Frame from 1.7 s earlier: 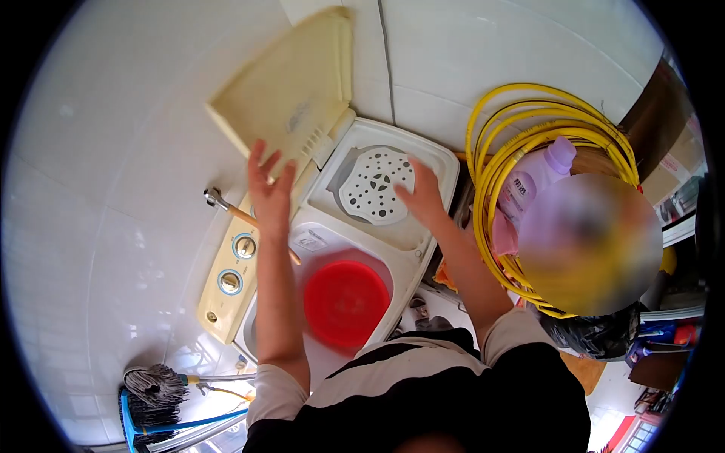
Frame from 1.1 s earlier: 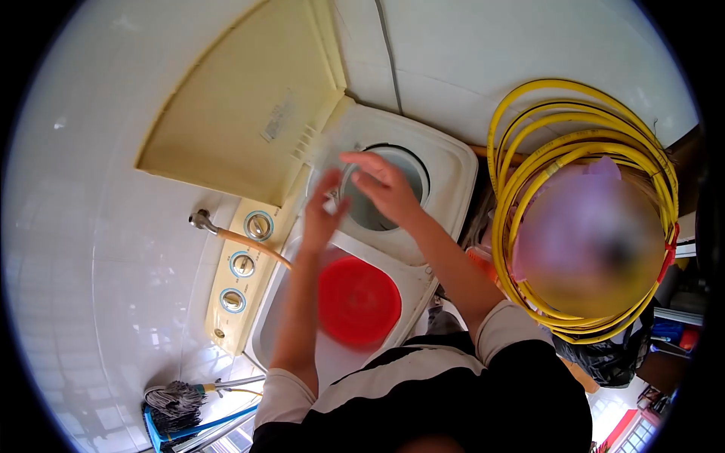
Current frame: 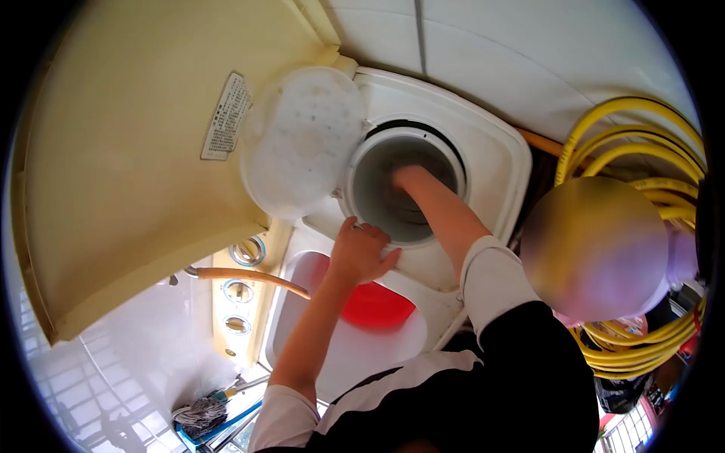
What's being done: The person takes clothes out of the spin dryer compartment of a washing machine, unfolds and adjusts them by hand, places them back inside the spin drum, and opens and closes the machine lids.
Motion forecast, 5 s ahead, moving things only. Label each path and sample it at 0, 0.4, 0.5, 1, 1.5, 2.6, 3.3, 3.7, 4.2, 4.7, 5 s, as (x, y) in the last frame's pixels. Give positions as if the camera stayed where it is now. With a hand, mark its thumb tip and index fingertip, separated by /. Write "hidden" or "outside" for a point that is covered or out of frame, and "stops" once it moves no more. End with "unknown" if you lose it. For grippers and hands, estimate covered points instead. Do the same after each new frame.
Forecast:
white garment: hidden hidden hidden (391, 187) (315, 368) (292, 297) (370, 282) (364, 260) (361, 241) (399, 200) (404, 195)
left hand: (392, 251)/(384, 241) (396, 248)/(381, 240) (395, 248)/(381, 241) (393, 249)/(382, 242) (349, 254)/(314, 235) (159, 358)/(150, 347) (304, 256)/(291, 238) (330, 245)/(316, 210) (288, 206)/(277, 191) (353, 203)/(358, 192) (365, 195)/(369, 188)
right hand: (395, 192)/(398, 188) (383, 202)/(384, 199) (382, 205)/(383, 202) (379, 189)/(376, 183) (270, 255)/(244, 225) (398, 171)/(406, 165) (463, 14)/(367, 20) (404, 92)/(370, 87) (463, 211)/(426, 173) (426, 169)/(414, 151) (429, 159)/(413, 151)

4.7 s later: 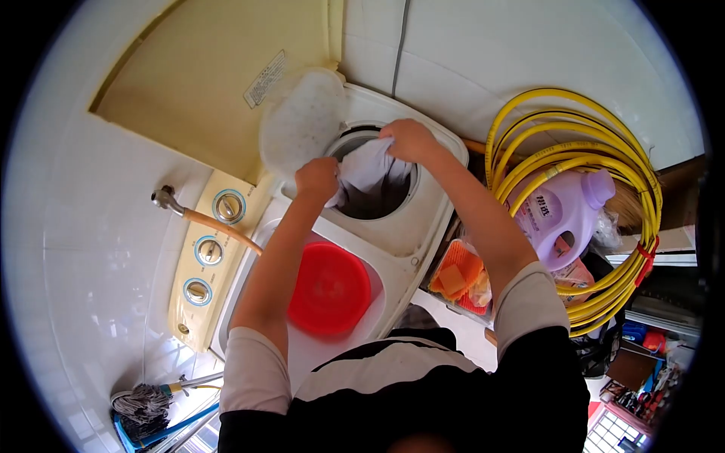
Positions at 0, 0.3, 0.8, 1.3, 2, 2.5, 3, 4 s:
cream-yellow spin dryer lid: (221, 82) (221, 82) (221, 82) (221, 82) (374, 174) (370, 169) stops
white garment: (368, 170) (369, 175) (368, 175) (368, 188) hidden hidden hidden hidden
left hand: (329, 175)/(333, 169) (336, 178)/(339, 175) (340, 192)/(344, 191) (249, 186)/(220, 183) (349, 244)/(355, 233) (344, 340)/(344, 324) (275, 372)/(275, 369) (271, 372)/(271, 370)
right hand: (390, 151)/(382, 138) (391, 149)/(378, 144) (394, 168)/(382, 167) (387, 172)/(373, 163) (393, 332)/(384, 324) (398, 272)/(393, 248) stops

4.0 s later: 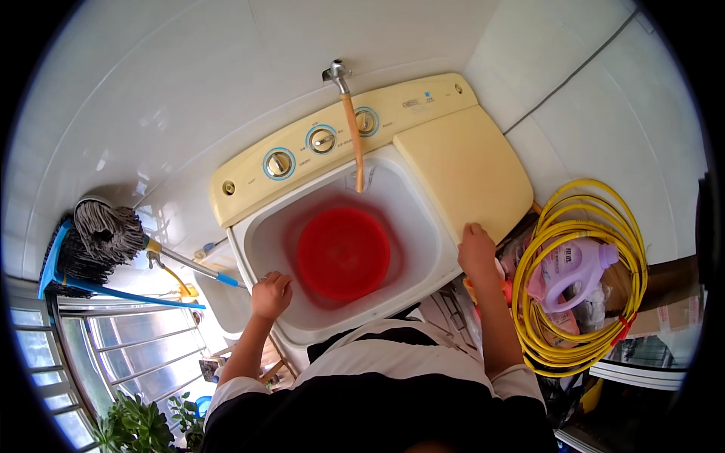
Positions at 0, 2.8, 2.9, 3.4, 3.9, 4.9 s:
right hand: (464, 245)/(468, 229) (466, 245)/(468, 230) (466, 245)/(468, 230) (466, 244)/(468, 230) (466, 244)/(468, 230) (468, 252)/(491, 243)

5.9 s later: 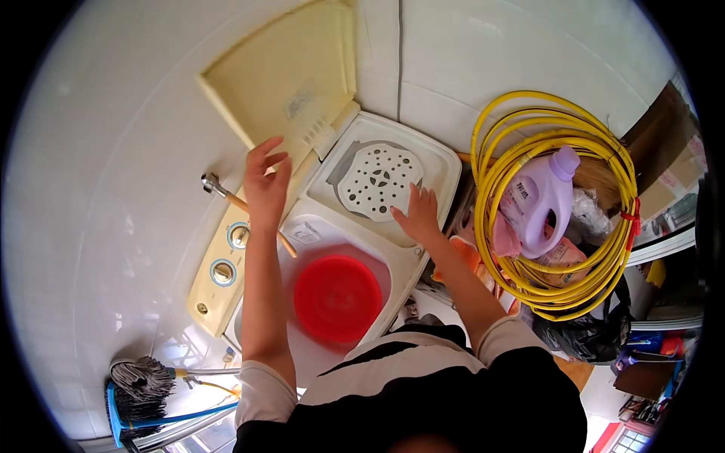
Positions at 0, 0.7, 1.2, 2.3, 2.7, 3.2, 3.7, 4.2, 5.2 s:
white perforated inner cover: (378, 180) (327, 135) (322, 140) stops
white garment: hidden (386, 195) (386, 195) (381, 215) (368, 205) (336, 137) (183, 222) (172, 295) (222, 283)
left hand: (288, 161)/(280, 140) (320, 157)/(318, 142) (371, 217)/(363, 217) (370, 216)/(364, 212) (368, 216)/(363, 214) (349, 199)/(332, 187) (64, 255)/(71, 233) (114, 336)/(108, 310) (255, 317)/(181, 275)
right hand: (392, 211)/(408, 182) (385, 200)/(390, 198) (378, 217)/(382, 222) (363, 237)/(362, 230) (355, 206)/(347, 206) (295, 74)/(302, 58) unknown

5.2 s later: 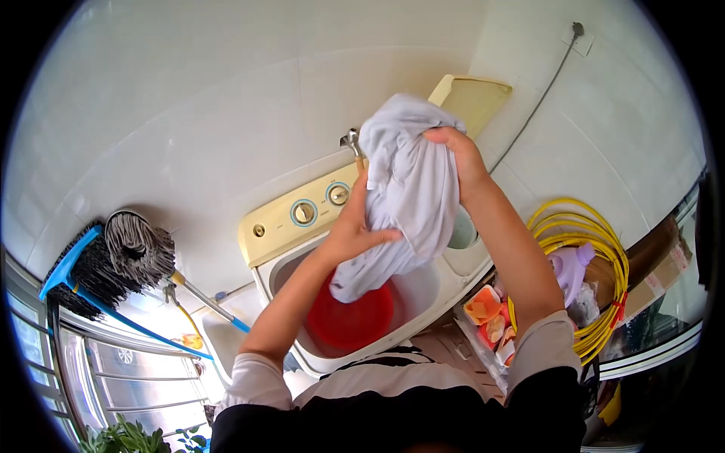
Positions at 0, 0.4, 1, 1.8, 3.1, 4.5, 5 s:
white garment: (402, 193) (414, 187) (393, 193) (403, 153) (379, 214) (360, 254) (361, 270)
left hand: (397, 236)/(368, 166) (374, 195)/(371, 188) (305, 79)/(315, 96) (383, 278)/(372, 224) (335, 202)/(334, 192) (367, 223)/(374, 228) (382, 257)/(379, 249)
right hand: (426, 130)/(406, 129) (458, 117)/(442, 116) (480, 125)/(473, 111) (446, 86)/(432, 73) (426, 202)/(415, 192) (357, 281)/(356, 275) (350, 312)/(343, 311)

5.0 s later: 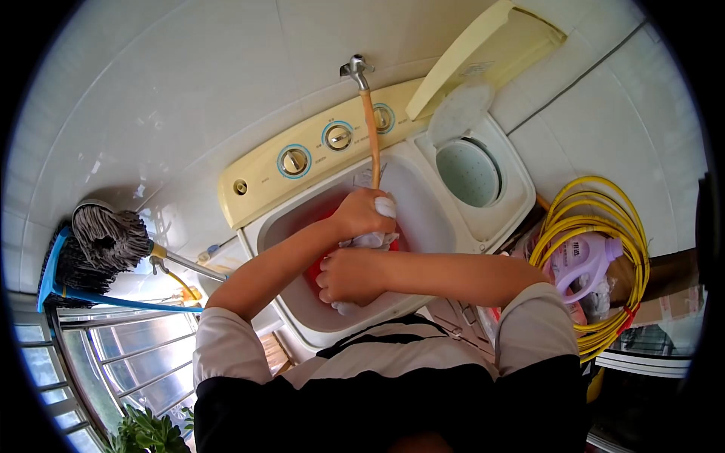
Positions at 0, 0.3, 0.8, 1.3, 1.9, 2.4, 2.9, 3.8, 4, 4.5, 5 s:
white garment: (365, 240) (366, 250) (471, 176) (507, 171) (507, 158) (502, 143) (492, 138) (526, 141) (492, 167) (492, 149) (490, 161)
left hand: (391, 228)/(388, 213) (391, 239)/(386, 222) (456, 180)/(445, 152) (530, 152)/(525, 141) (504, 115)/(504, 116) (482, 155)/(483, 143) (479, 89)/(492, 91) (467, 156)/(459, 132) (465, 171)/(461, 154) (473, 138)/(472, 135) (468, 129)/(469, 128)
right hand: (349, 295)/(342, 293) (357, 298)/(346, 299) (520, 167)/(508, 162) (511, 171)/(514, 162) (507, 151)/(501, 152) (534, 125)/(527, 124) (516, 157)/(522, 160) (548, 106)/(530, 111) (506, 134)/(499, 146) (516, 128)/(516, 136) (505, 144)/(510, 148)

